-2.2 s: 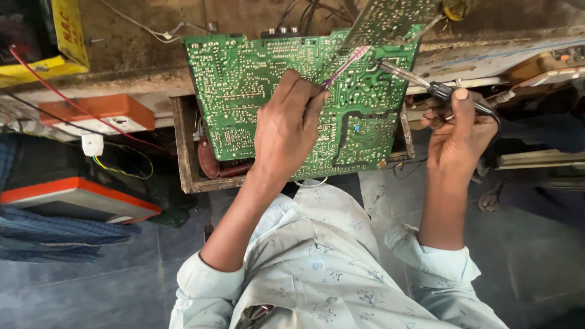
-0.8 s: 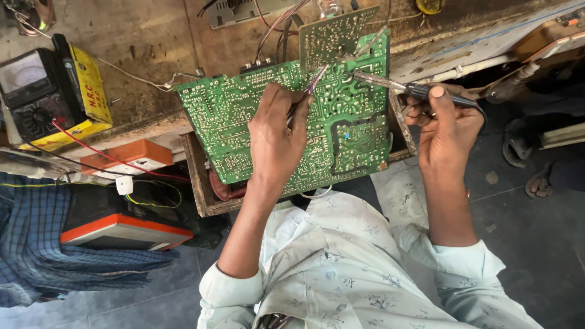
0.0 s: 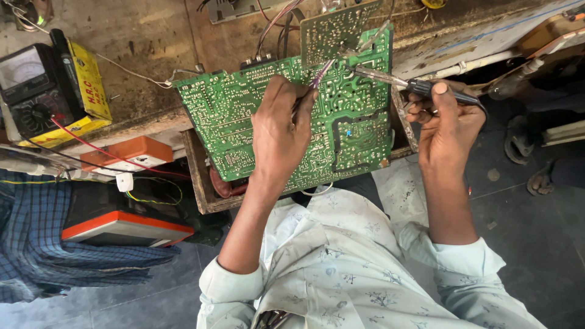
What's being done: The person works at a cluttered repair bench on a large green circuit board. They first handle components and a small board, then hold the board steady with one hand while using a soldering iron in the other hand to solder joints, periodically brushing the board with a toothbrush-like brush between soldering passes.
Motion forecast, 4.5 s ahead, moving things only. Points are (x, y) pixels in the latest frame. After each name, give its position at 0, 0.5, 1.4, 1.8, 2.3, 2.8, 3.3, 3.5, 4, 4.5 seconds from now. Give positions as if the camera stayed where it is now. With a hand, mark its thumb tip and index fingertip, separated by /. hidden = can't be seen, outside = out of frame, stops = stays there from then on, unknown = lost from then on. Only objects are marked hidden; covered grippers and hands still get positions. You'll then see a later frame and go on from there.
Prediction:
pink and purple toothbrush: (314, 84) (325, 88) (297, 113) (298, 119) (305, 120) (300, 120) (294, 118) (293, 117) (293, 115) (297, 114)
black-handled soldering iron: (414, 86) (429, 85) (461, 72) (449, 77) (445, 83) (491, 23) (491, 20) (485, 51) (392, 114) (382, 119)
left hand: (311, 94)/(306, 94) (312, 108)/(308, 105) (292, 124)/(280, 128) (293, 131)/(283, 133) (299, 132)/(289, 133) (296, 131)/(286, 133) (291, 129)/(281, 130) stops
right hand: (440, 87)/(434, 87) (458, 88)/(452, 89) (483, 74)/(473, 77) (470, 78)/(464, 79) (469, 82)/(458, 83) (516, 28)/(507, 31) (508, 25)/(510, 20) (508, 61)/(514, 51) (396, 127)/(413, 114) (381, 135)/(398, 123)

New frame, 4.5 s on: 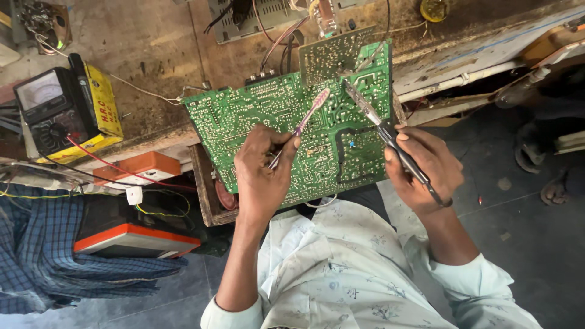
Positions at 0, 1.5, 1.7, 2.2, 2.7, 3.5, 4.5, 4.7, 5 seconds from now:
pink and purple toothbrush: (301, 128) (321, 108) (313, 107) (298, 123) (300, 125) (300, 125) (299, 125) (300, 125) (300, 121)
black-handled soldering iron: (386, 133) (391, 141) (428, 142) (394, 141) (389, 136) (381, 136) (378, 136) (376, 135) (373, 134)
left hand: (297, 140)/(286, 142) (308, 120)/(304, 124) (305, 123)/(303, 124) (294, 133)/(286, 137) (296, 135)/(288, 138) (298, 135)/(288, 138) (296, 135)/(286, 137) (296, 134)/(287, 138) (296, 130)/(287, 132)
right hand: (385, 148)/(402, 137) (392, 152)/(409, 143) (434, 156)/(450, 144) (395, 151)/(413, 139) (390, 148)/(404, 138) (378, 151)/(391, 141) (377, 151)/(391, 141) (374, 151)/(388, 140) (370, 151)/(385, 138)

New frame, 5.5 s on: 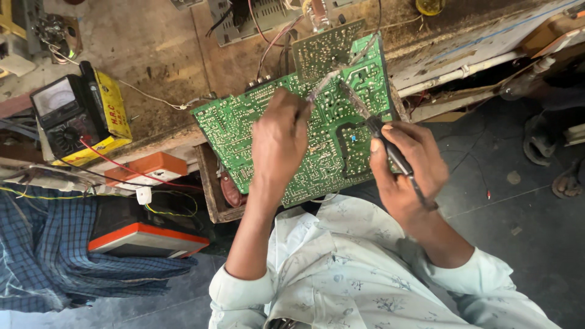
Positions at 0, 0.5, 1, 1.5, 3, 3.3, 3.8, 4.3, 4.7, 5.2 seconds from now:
pink and purple toothbrush: (312, 96) (319, 125) (288, 123) (292, 123) (309, 118) (303, 113) (307, 92) (316, 87) stops
black-handled soldering iron: (376, 126) (455, 130) (431, 101) (431, 92) (430, 81) (437, 82) (439, 80) stops
left hand: (309, 109)/(305, 112) (312, 136)/(305, 137) (285, 133)/(277, 135) (290, 134)/(279, 136) (306, 129)/(296, 129) (303, 124)/(293, 124) (309, 98)/(304, 86) (319, 89)/(315, 77) stops
right hand: (378, 140)/(391, 131) (476, 143)/(486, 133) (455, 109)/(458, 101) (453, 98)/(457, 91) (448, 89)/(455, 78) (457, 91)/(461, 80) (462, 87)/(462, 79) (466, 83)/(462, 80) stops

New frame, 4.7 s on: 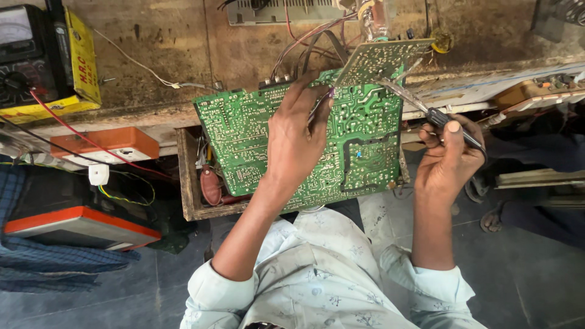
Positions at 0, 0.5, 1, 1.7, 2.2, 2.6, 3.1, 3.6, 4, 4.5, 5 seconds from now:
black-handled soldering iron: (434, 116) (434, 116) (433, 114) (437, 114) (435, 113) (436, 112) (435, 113) (433, 112) (432, 113) (426, 113) (422, 115)
right hand: (454, 124)/(454, 120) (455, 122)/(454, 121) (455, 121)/(453, 117) (458, 120)/(459, 117) (457, 119)/(454, 117) (460, 118)/(456, 116) (459, 118)/(456, 117) (458, 119)/(455, 116) (456, 119)/(453, 116) (450, 121)/(447, 117) (444, 122)/(441, 119)

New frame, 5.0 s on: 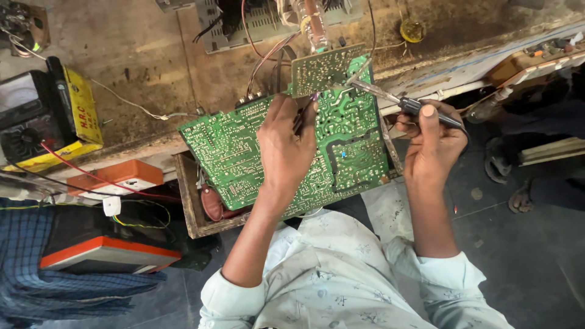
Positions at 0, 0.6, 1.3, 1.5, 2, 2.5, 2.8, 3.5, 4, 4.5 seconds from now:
pink and purple toothbrush: (312, 100) (316, 105) (304, 135) (301, 138) (295, 138) (295, 135) (294, 135) (294, 136) (295, 135) (303, 119)
black-handled soldering iron: (408, 104) (481, 93) (454, 96) (463, 92) (454, 34) (463, 83) (413, 122) (400, 117) (409, 103) (409, 95)
left hand: (312, 107)/(308, 103) (310, 118)/(308, 119) (298, 145)/(288, 149) (294, 148)/(285, 152) (289, 149)/(280, 152) (293, 144)/(284, 146) (291, 144)/(280, 146) (291, 144)/(281, 145) (291, 144)/(283, 145) (299, 126)/(292, 129)
right hand: (429, 108)/(428, 104) (507, 103)/(497, 99) (470, 104)/(461, 107) (478, 94)/(476, 97) (460, 36)/(466, 38) (480, 90)/(488, 84) (418, 135)/(435, 123) (401, 127)/(420, 113) (416, 117)/(437, 104) (418, 108)/(441, 92)

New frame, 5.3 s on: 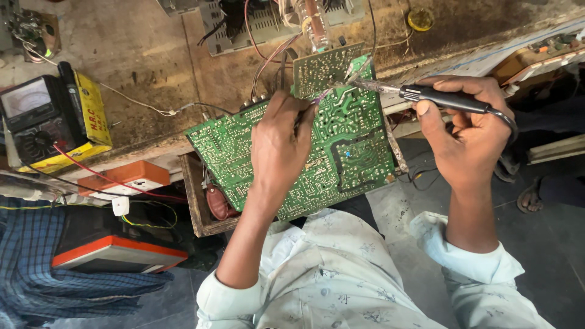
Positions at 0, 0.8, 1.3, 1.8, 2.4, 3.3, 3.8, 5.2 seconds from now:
pink and purple toothbrush: (314, 101) (291, 112) (288, 118) (292, 118) (324, 105) (278, 119) (282, 122) (289, 124)
black-handled soldering iron: (414, 92) (436, 100) (417, 101) (410, 103) (424, 104) (411, 106) (408, 107) (403, 117)
left hand: (312, 108)/(307, 107) (288, 121)/(284, 122) (284, 125)/(277, 127) (289, 124)/(282, 124) (314, 116)/(314, 120) (275, 126)/(269, 129) (280, 129)/(271, 130) (286, 132)/(277, 132)
right hand: (423, 105)/(446, 89) (449, 110)/(472, 103) (428, 113)/(450, 101) (416, 111)/(439, 104) (430, 115)/(456, 104) (431, 109)/(441, 107) (427, 112)/(432, 111) (422, 124)/(424, 117)

